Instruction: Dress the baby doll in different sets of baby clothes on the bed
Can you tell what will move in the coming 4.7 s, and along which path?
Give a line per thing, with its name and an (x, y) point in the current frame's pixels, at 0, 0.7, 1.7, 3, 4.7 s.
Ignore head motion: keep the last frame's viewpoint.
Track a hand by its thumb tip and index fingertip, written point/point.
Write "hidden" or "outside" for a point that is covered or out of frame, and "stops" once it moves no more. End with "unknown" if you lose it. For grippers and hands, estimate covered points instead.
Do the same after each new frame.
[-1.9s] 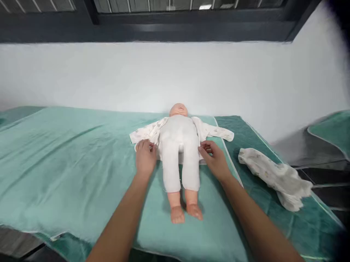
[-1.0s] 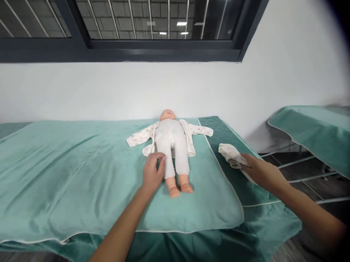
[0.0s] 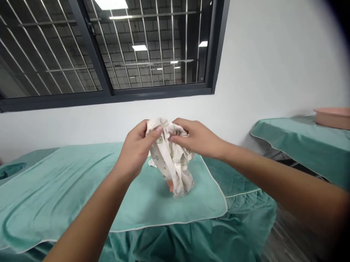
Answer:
white printed baby pants: (172, 154) (170, 165) (169, 162) (173, 170) (177, 188)
left hand: (163, 128)/(164, 129) (159, 121)/(163, 118) (168, 155)/(173, 151) (172, 156)/(178, 158) (181, 177)/(181, 174)
right hand: (171, 138)/(168, 135) (176, 132)/(178, 140) (178, 135)/(170, 138) (178, 146)/(175, 146) (189, 171)/(186, 169)

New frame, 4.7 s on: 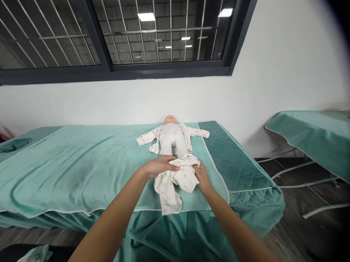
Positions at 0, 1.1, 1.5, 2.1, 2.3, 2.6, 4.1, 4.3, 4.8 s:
white printed baby pants: (176, 179) (169, 159) (170, 154) (172, 157) (173, 156) (173, 156) (176, 162) (177, 167) (179, 172)
left hand: (181, 168)/(182, 164) (169, 143)/(170, 141) (168, 142)/(170, 141) (167, 142)/(167, 143) (168, 145)/(169, 142) (168, 147)/(169, 145) (169, 156)/(169, 153) (171, 164)/(171, 160) (173, 177)/(172, 175)
right hand: (191, 161)/(188, 159) (176, 150)/(175, 143) (170, 138)/(173, 140) (172, 139)/(173, 140) (173, 138)/(173, 139) (171, 138)/(171, 140) (173, 154)/(174, 152) (176, 158)/(176, 156) (177, 160)/(175, 160)

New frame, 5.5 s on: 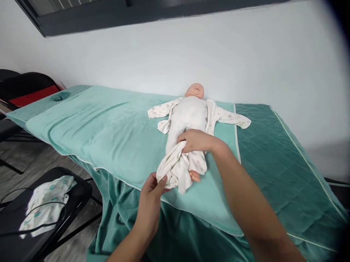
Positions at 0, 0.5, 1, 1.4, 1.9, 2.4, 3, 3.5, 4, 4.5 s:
white printed baby pants: (180, 166) (180, 164) (178, 158) (176, 156) (178, 152) (179, 149) (179, 149) (179, 149) (181, 147) (180, 151)
left hand: (166, 175)/(168, 173) (163, 166)/(169, 160) (164, 148)/(164, 151) (165, 134)/(166, 136) (162, 132)/(159, 131) (165, 140)/(164, 140) (162, 139)/(159, 136) (157, 135)/(159, 139) (157, 121)/(157, 121) (172, 106)/(171, 110)
right hand: (182, 151)/(183, 149) (177, 152)/(182, 150) (176, 147)/(177, 145) (180, 150)/(176, 144) (180, 137)/(177, 135) (180, 133)/(179, 130) (184, 138)/(180, 136) (178, 132)/(177, 130) (187, 117)/(185, 122) (207, 116)/(211, 120)

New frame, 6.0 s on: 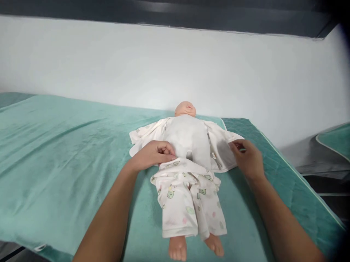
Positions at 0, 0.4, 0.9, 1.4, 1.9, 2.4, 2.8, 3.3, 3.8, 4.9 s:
white printed baby pants: (189, 193) (190, 204) (190, 192) (190, 187) (188, 181) (187, 184) (187, 187) (188, 187) (193, 188) (189, 185)
left hand: (176, 159)/(174, 159) (176, 186)/(177, 182) (182, 161)/(177, 161) (171, 139)/(167, 143) (171, 139)/(168, 139) (170, 144)/(167, 145) (166, 152)/(165, 154) (163, 167)/(165, 157) (162, 167)/(166, 161) (166, 150)/(161, 150)
right hand: (232, 144)/(232, 144) (198, 174)/(199, 174) (199, 160)/(199, 164) (209, 160)/(210, 160) (206, 142)/(209, 141) (210, 158)/(209, 153) (209, 166)/(207, 161) (208, 165)/(203, 162) unknown

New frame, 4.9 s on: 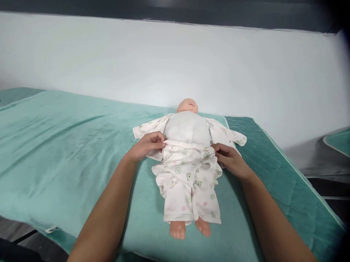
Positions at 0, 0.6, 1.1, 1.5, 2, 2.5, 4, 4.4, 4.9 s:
left hand: (167, 145)/(163, 144) (172, 141)/(169, 136) (173, 143)/(176, 137) (172, 141)/(175, 136) (170, 146)/(176, 137) (168, 155)/(174, 146) (170, 157)/(175, 159) (169, 150)/(174, 148) (175, 146)/(178, 140)
right hand: (212, 153)/(214, 157) (207, 145)/(209, 146) (206, 149)/(205, 142) (208, 145)/(208, 139) (209, 153)/(207, 145) (206, 161)/(200, 150) (202, 163)/(198, 159) (207, 149)/(204, 151) (204, 150)/(201, 142)

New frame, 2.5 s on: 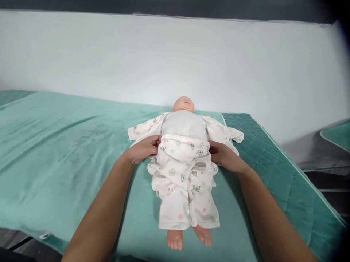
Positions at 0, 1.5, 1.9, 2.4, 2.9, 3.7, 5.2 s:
white printed baby pants: (186, 180) (187, 181) (186, 178) (186, 177) (185, 178) (186, 179) (183, 171)
baby doll: (185, 131) (185, 131) (185, 130) (184, 128) (184, 128) (184, 130) (182, 122)
left hand: (163, 155)/(170, 145) (165, 157)/(171, 159) (164, 149)/(169, 147) (171, 145)/(173, 139) (168, 144)/(172, 134) (162, 144)/(166, 137) (172, 121)/(171, 124)
right hand: (203, 159)/(197, 149) (198, 162)/(194, 157) (203, 147)/(200, 149) (200, 149)/(197, 140) (201, 145)/(201, 138) (203, 142)/(201, 140) (202, 117)/(205, 118)

